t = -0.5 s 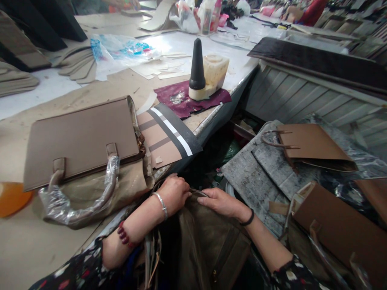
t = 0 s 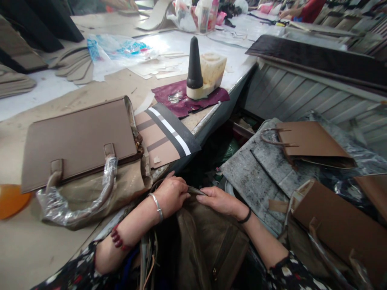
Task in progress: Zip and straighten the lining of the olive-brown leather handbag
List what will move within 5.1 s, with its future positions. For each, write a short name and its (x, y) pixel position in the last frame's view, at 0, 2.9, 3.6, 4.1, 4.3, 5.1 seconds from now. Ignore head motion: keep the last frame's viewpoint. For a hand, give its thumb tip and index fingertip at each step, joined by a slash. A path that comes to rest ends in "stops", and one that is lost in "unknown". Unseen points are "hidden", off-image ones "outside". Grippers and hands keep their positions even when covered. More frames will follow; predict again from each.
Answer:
olive-brown leather handbag with fabric lining: (203, 240) (214, 239) (206, 270) (195, 262) (193, 257) (197, 252)
left hand: (189, 194)/(186, 200) (198, 196)/(203, 200) (195, 243)/(187, 242) (198, 221)/(181, 223) (196, 200)/(177, 216) (195, 196)/(176, 211)

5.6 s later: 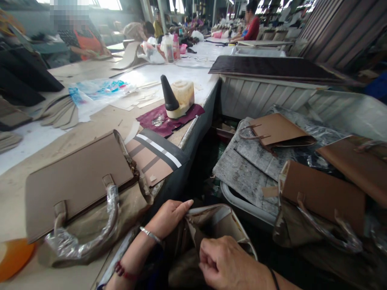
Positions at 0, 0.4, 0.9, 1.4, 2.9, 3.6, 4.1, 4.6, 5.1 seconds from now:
olive-brown leather handbag with fabric lining: (200, 248) (197, 255) (205, 240) (203, 251) (198, 251) (195, 252) (192, 249) stops
left hand: (193, 200)/(178, 214) (191, 200)/(178, 217) (188, 194)/(175, 210) (189, 194)/(182, 213) (183, 223)/(186, 220) (179, 219)/(182, 222) (180, 222)/(178, 228) (177, 221)/(173, 229) (179, 222)/(175, 231)
right hand: (208, 259)/(207, 261) (206, 234)/(207, 241) (192, 253)/(194, 252) (200, 222)/(203, 228) (197, 212)/(201, 220) (192, 209)/(195, 219) (192, 208)/(194, 217) (195, 209)/(197, 217) (193, 206)/(195, 214)

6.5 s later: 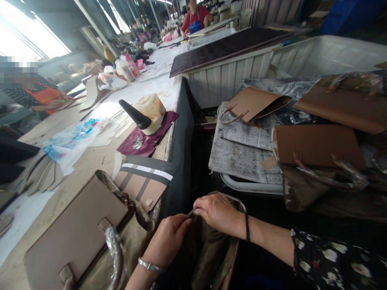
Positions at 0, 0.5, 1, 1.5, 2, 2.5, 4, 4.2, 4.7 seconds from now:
olive-brown leather handbag with fabric lining: (207, 250) (213, 249) (212, 247) (207, 248) (201, 245) (201, 245) (201, 242) (202, 241) (198, 240)
left hand: (191, 219)/(189, 233) (190, 220)/(184, 235) (191, 221)/(187, 237) (189, 224)/(188, 237) (194, 219)/(192, 228) (197, 211)/(190, 220) (198, 214)/(199, 216) (199, 212)/(198, 218) (199, 206)/(194, 215)
right hand: (195, 211)/(195, 213) (205, 208)/(207, 206) (203, 204)/(205, 202) (198, 204)/(196, 204) (195, 203)/(195, 203) (198, 205)/(196, 197) (199, 198)/(200, 196) (198, 199)/(197, 195) (196, 198)/(198, 199)

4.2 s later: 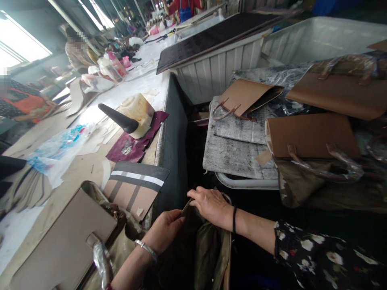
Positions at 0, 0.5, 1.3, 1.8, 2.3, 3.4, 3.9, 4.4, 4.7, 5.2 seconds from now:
olive-brown leather handbag with fabric lining: (197, 248) (193, 247) (199, 247) (198, 249) (199, 245) (210, 261) (191, 220) (194, 222) (189, 259) (185, 259)
left hand: (191, 219)/(192, 223) (193, 211)/(189, 220) (190, 208)/(197, 209) (193, 213)/(200, 211) (197, 205)/(200, 207) (174, 250)/(187, 237) (171, 235)/(177, 228) (177, 234)/(180, 224) (168, 240)/(177, 230) (165, 231)/(175, 222)
right hand: (192, 202)/(191, 198) (190, 201)/(193, 203) (202, 201)/(202, 197) (203, 197)/(203, 193) (199, 196)/(201, 197) (210, 194)/(203, 205) (180, 222)/(175, 217) unknown

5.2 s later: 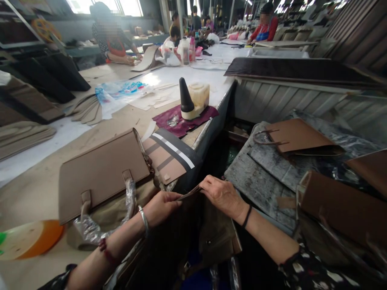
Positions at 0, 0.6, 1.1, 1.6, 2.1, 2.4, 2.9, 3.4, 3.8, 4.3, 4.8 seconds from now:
olive-brown leather handbag with fabric lining: (190, 238) (186, 243) (186, 241) (189, 241) (195, 240) (198, 237) (198, 234) (199, 232) (200, 235) (201, 235) (206, 235)
left hand: (189, 206)/(192, 204) (188, 206)/(190, 202) (190, 204)/(190, 201) (194, 202)/(192, 199) (200, 196)/(196, 195) (197, 194)/(193, 198) (197, 191)/(194, 198) (195, 190)/(193, 196) (200, 192)/(196, 198) (196, 190)/(193, 197) (199, 190)/(197, 196)
right hand: (203, 189)/(202, 189) (199, 188)/(201, 188) (198, 189)/(203, 189) (198, 190)/(203, 187) (199, 190)/(207, 190) (201, 191)/(208, 187) (206, 190)/(203, 189) (205, 189)/(203, 190) (208, 193)/(206, 190) (212, 189)/(211, 191) (208, 193)/(211, 195)

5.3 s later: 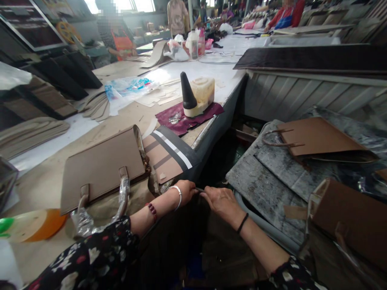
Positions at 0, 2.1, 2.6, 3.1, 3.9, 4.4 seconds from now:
olive-brown leather handbag with fabric lining: (200, 242) (194, 235) (198, 239) (196, 260) (202, 244) (206, 238)
left hand: (196, 190)/(194, 196) (176, 242)/(178, 238) (171, 214)/(174, 221) (164, 246)/(192, 217) (198, 208)/(200, 211) (202, 211)/(199, 213)
right hand: (202, 193)/(207, 197) (194, 229)/(215, 200) (220, 228)/(222, 223) (222, 249)/(222, 249) (223, 232)/(221, 229) unknown

